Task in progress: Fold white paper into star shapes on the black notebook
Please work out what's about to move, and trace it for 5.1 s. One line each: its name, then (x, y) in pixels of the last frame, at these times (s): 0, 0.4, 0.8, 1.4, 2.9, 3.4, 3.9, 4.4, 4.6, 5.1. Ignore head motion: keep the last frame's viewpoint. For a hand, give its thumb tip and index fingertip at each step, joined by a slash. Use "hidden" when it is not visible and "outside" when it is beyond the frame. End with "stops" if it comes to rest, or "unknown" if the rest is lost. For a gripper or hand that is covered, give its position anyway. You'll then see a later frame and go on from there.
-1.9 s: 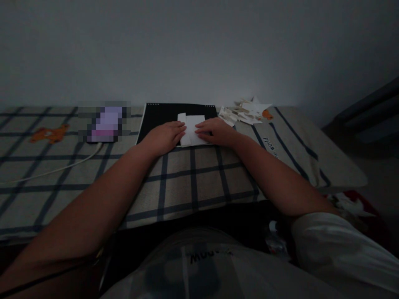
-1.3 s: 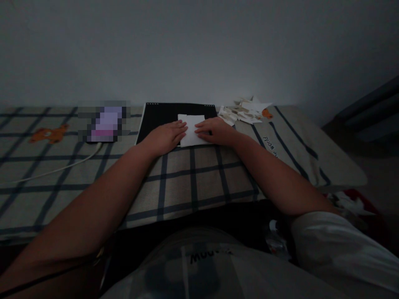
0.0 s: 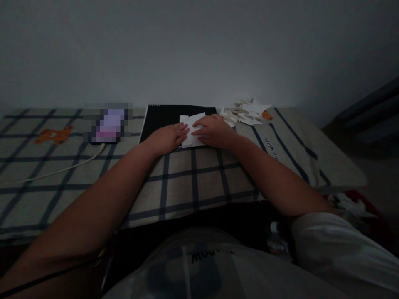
left hand: (186, 137)/(190, 132) (187, 137)/(189, 132) (185, 138)/(188, 129) (183, 129)/(186, 123) (181, 126)/(185, 122) (184, 136)/(185, 122) (182, 135)/(183, 118) (181, 122)/(183, 120) (181, 127)/(183, 120) (186, 139)/(184, 117)

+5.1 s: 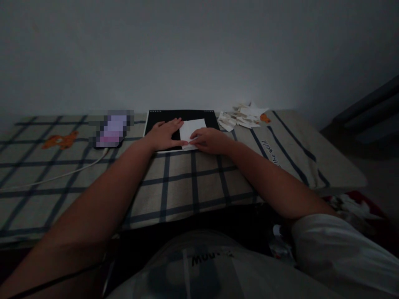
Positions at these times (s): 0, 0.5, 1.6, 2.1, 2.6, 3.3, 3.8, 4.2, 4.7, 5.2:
left hand: (187, 142)/(185, 121) (187, 144)/(187, 127) (183, 137)/(185, 127) (186, 144)/(185, 126) (186, 146)/(186, 126) (184, 134)/(187, 126) (186, 135)/(187, 123) (188, 135)/(185, 120) (187, 135)/(185, 122) (186, 138)/(188, 130)

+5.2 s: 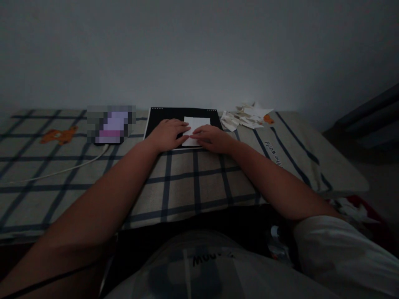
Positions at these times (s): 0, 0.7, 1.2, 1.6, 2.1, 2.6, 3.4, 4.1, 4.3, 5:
left hand: (188, 137)/(190, 129) (182, 133)/(186, 131) (186, 137)/(188, 133) (189, 144)/(189, 138) (189, 144)/(189, 138) (188, 137)/(186, 139) (184, 138)/(182, 139) (179, 124)/(179, 122) (191, 131)/(188, 129) (189, 131)/(185, 133)
right hand: (198, 140)/(188, 140) (202, 141)/(197, 140) (201, 142)/(195, 137) (200, 144)/(195, 138) (201, 145)/(196, 140) (199, 139)/(199, 141) (202, 135)/(202, 140) (199, 134)/(201, 140) (199, 131)/(202, 137) (201, 136)/(197, 138)

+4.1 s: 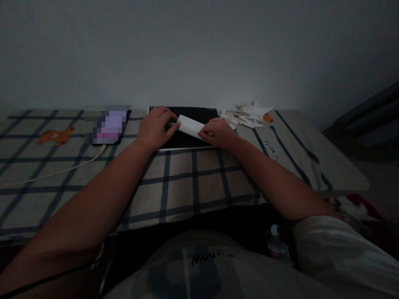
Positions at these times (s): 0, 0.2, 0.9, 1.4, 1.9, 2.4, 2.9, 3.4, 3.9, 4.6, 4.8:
folded white paper sheet: (192, 128) (194, 126) (191, 128) (189, 131) (192, 136) stops
left hand: (177, 124)/(177, 121) (189, 130)/(187, 129) (188, 131)/(184, 132) (184, 129)/(181, 133) (186, 135)/(187, 133) (188, 134)/(190, 131) (188, 137)/(191, 130) stops
right hand: (197, 134)/(200, 140) (198, 130)/(200, 137) (200, 135)/(196, 137) (200, 136)/(192, 135) (198, 136)/(194, 138) (199, 138)/(192, 133) stops

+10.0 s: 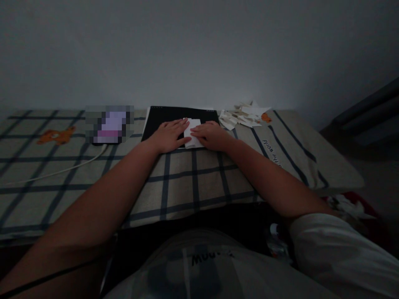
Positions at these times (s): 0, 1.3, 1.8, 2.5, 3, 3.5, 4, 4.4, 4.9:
left hand: (189, 138)/(190, 123) (188, 139)/(187, 123) (186, 134)/(188, 123) (190, 142)/(187, 123) (185, 125)/(188, 123) (185, 134)/(187, 123) (188, 150)/(188, 121) (187, 135)/(188, 123) (185, 128)/(188, 123)

